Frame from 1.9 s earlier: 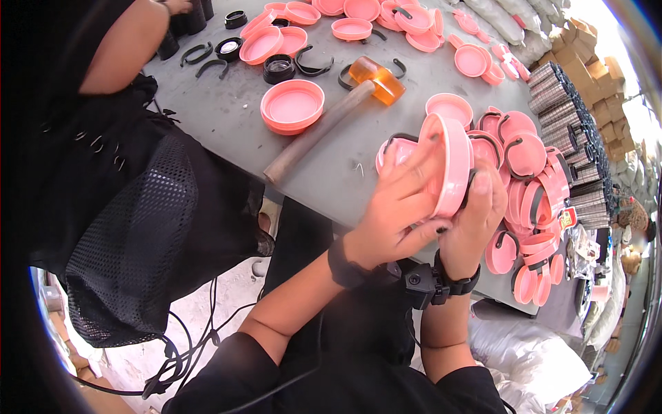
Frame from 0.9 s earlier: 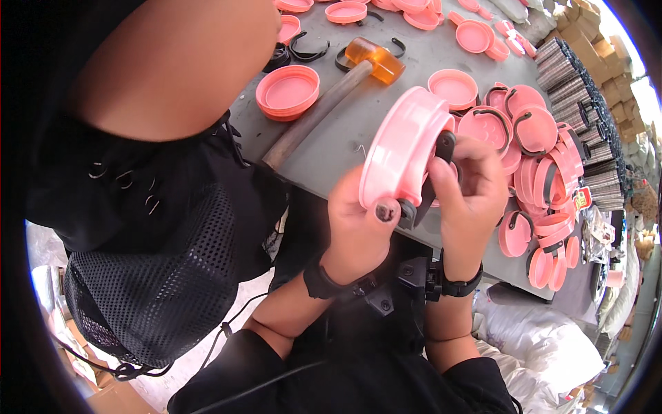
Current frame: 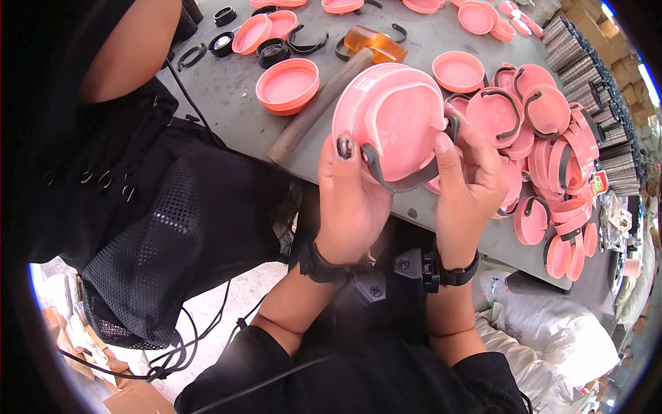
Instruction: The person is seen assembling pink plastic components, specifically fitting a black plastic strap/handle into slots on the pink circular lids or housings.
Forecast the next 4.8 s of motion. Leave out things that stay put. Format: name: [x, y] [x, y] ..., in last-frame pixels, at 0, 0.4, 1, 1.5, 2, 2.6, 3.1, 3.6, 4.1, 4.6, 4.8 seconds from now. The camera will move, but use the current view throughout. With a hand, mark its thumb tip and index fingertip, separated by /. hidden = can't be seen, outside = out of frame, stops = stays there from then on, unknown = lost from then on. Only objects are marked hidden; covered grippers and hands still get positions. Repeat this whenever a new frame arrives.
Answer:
pink round lid: [391, 122] [389, 125] [372, 127] [404, 149] [419, 175] [469, 121] [467, 138] stops
black curved handle: [405, 183] [403, 178] [387, 177] [399, 183] [431, 154] [477, 92] [493, 129] stops
pink round lid: hidden hidden hidden hidden hidden hidden hidden hidden outside [412, 4] [415, 5]
pink round lid: hidden hidden hidden hidden hidden hidden hidden hidden outside [418, 27] [424, 34]
left hand: [325, 143]/[367, 98] [346, 133]/[375, 108] [327, 126]/[357, 102] [366, 124]/[396, 121] [389, 153]/[405, 154] [416, 123]/[409, 96] [411, 135]/[399, 105] [416, 149]/[405, 118] [417, 150]/[409, 121] [406, 129]/[397, 104] [403, 122]/[384, 89]
right hand: [443, 139]/[455, 116] [439, 140]/[446, 115] [410, 161]/[431, 123] [386, 196]/[442, 115] [484, 129]/[472, 123] [506, 123]/[506, 113] [482, 34]/[482, 27] [410, 11]/outside [417, 9]/outside [437, 18]/[440, 11] [442, 22]/[442, 9]

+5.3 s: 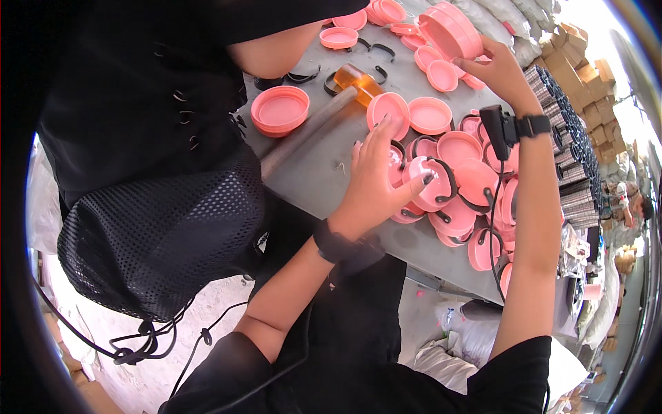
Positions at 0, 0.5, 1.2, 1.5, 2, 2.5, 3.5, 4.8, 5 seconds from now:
pink round lid: [453, 28] [400, 133] [388, 141] [403, 130] [414, 126] [416, 141] [338, 159] [354, 159] [368, 174]
pink round lid: [445, 35] [406, 122] [393, 135] [407, 125] [418, 122] [432, 142] hidden [336, 157] [345, 171]
pink round lid: [475, 184] [475, 184] [456, 192] [464, 189] [471, 188] stops
black curved handle: [301, 78] [301, 78] [301, 78] [301, 78] [301, 78] [301, 78] [301, 78] [392, 173] [398, 186]
left hand: [422, 179]/[396, 121] [414, 150]/[391, 108] [394, 157]/[365, 123] [407, 143]/[381, 119] [420, 137]/[393, 116] [432, 166]/[393, 113] [321, 155]/[319, 153] [350, 200]/[334, 165] [362, 219]/[349, 193]
right hand: [459, 62]/[458, 46] [432, 199]/[432, 146] [440, 211]/[458, 182] [448, 205]/[464, 179] [453, 207]/[473, 181] [424, 197]/[444, 154] [318, 71]/[323, 65] [415, 155]/[406, 172] [409, 171]/[388, 168]

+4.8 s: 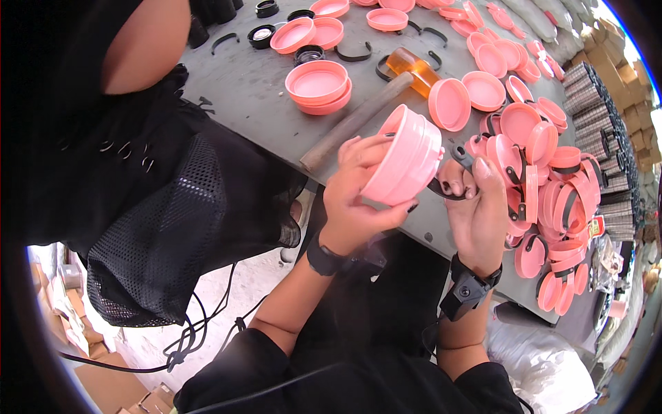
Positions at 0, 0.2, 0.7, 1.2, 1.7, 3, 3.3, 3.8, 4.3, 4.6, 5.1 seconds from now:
pink round lid: [416, 157] [431, 176] [439, 202] [429, 202] [431, 194] [500, 177] [484, 182] [466, 170] [463, 159] [460, 166] [453, 183]
pink round lid: [394, 152] [404, 168] [408, 186] [395, 166] [393, 163] [416, 127] [406, 132] [402, 150] [407, 146] [418, 152] [420, 132]
black curved handle: [455, 176] [462, 191] [473, 215] [456, 232] [463, 224] [507, 151] [507, 155] [492, 163] [492, 148] [487, 149] hidden
left hand: [407, 199]/[392, 161] [418, 221]/[409, 194] [420, 243]/[405, 202] [400, 188]/[393, 163] [398, 164]/[402, 155] [420, 125]/[441, 115] [416, 135]/[427, 122] [430, 167]/[404, 160] [389, 134]/[385, 127] [413, 143]/[423, 134] [435, 147]/[428, 140]
right hand: [481, 159]/[470, 175] [474, 175]/[451, 170] [482, 192]/[451, 212] [444, 202]/[463, 186] [450, 187]/[462, 179] [441, 205]/[457, 190] [449, 200]/[469, 170] [475, 167]/[475, 144] [480, 144]/[469, 131] [479, 146]/[467, 136] [478, 141]/[444, 139]

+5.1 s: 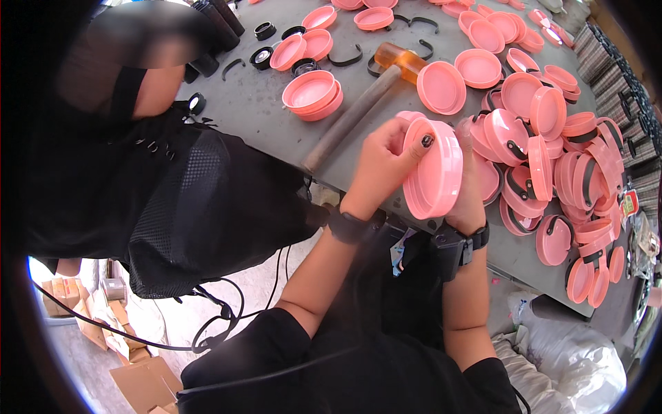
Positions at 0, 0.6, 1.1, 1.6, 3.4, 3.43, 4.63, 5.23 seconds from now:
pink round lid: [434, 169] [418, 171] [433, 154] [556, 123] stops
pink round lid: [411, 124] [415, 130] [406, 105] [439, 136] [402, 146] [402, 147] [404, 139] [395, 134]
black curved handle: [346, 61] hidden hidden hidden [445, 168] [446, 169] [420, 177] [406, 182]
left hand: [425, 136]/[422, 130] [415, 144]/[417, 139] [427, 123]/[421, 126] [426, 126]/[423, 104] [396, 193]/[402, 175] [396, 195]/[402, 177] [388, 157]/[397, 141] [398, 148]/[386, 100]
right hand: [462, 122]/[428, 127] [446, 124]/[430, 136] [465, 160]/[472, 134] [551, 135]/[576, 115] [415, 162]/[395, 148] [415, 163]/[395, 149] [434, 160]/[448, 145] [447, 140]/[456, 113]

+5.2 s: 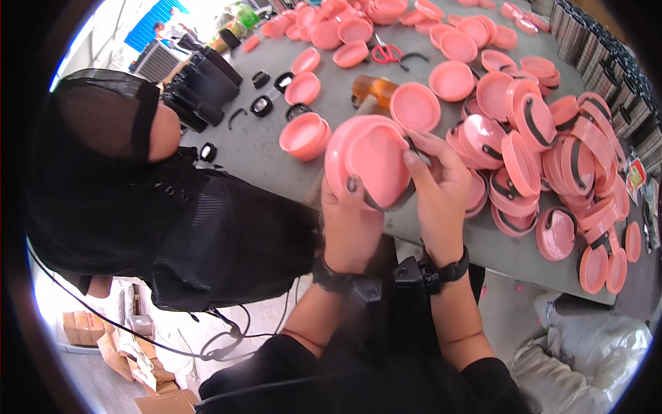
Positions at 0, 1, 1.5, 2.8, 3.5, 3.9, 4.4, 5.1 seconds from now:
pink round lid: [369, 160] [418, 185] [567, 99] [559, 100] [559, 100] [559, 100] [559, 100] hidden
black curved handle: [396, 203] [411, 160] [578, 79] hidden hidden hidden hidden hidden
pink round lid: hidden hidden hidden [459, 47] [484, 6] [467, 134] [424, 194] [386, 170]
pink round lid: hidden hidden hidden [452, 37] outside [455, 81] [421, 174] [374, 153]
left hand: [351, 173]/[349, 134] [368, 166]/[394, 162] [415, 151]/[422, 137] [408, 167]/[411, 166] [409, 158]/[410, 154] [373, 133]/[438, 108] [372, 164]/[421, 155] [348, 167]/[371, 143]
right hand: [409, 157]/[414, 131] [462, 173]/[456, 168] [597, 98]/[594, 104] [460, 45]/[467, 44] outside [497, 109]/[494, 85] [444, 199]/[446, 192] [420, 154]/[419, 139]

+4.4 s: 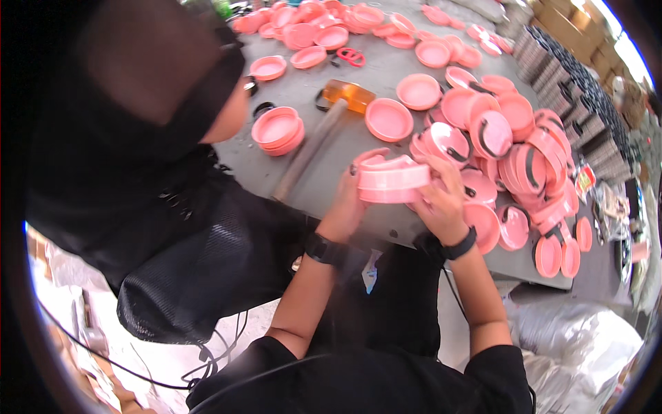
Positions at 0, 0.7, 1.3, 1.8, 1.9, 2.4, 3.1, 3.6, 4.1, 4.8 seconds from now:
pink round lid: [393, 187] [354, 166] [359, 166] [363, 165] [362, 166] [363, 172] [361, 172] [378, 172] [377, 196] [388, 242]
pink round lid: [391, 169] [342, 151] [357, 179] [364, 178] [363, 178] [364, 182] [361, 184] [361, 175] [353, 173] [343, 171]
black curved handle: hidden [329, 60] [329, 60] [329, 60] [329, 60] [334, 68] outside [480, 148] [403, 225] [413, 232]
left hand: [348, 157]/[388, 153] [321, 160]/[338, 141] [366, 188]/[345, 158] [369, 180]/[344, 146] [368, 181]/[342, 147] [372, 192]/[345, 155] [368, 189]/[352, 154] [372, 184]/[342, 143] [365, 166]/[371, 154] [391, 191]/[406, 184]
right hand: [412, 192]/[415, 184] [385, 153]/[384, 140] [418, 99]/[411, 94] [437, 45]/[434, 49] [405, 43]/[404, 43] [338, 68]/[334, 60] outside/[397, 6] [468, 161]/[456, 158] [397, 229]/[405, 224] [394, 221]/[392, 203]

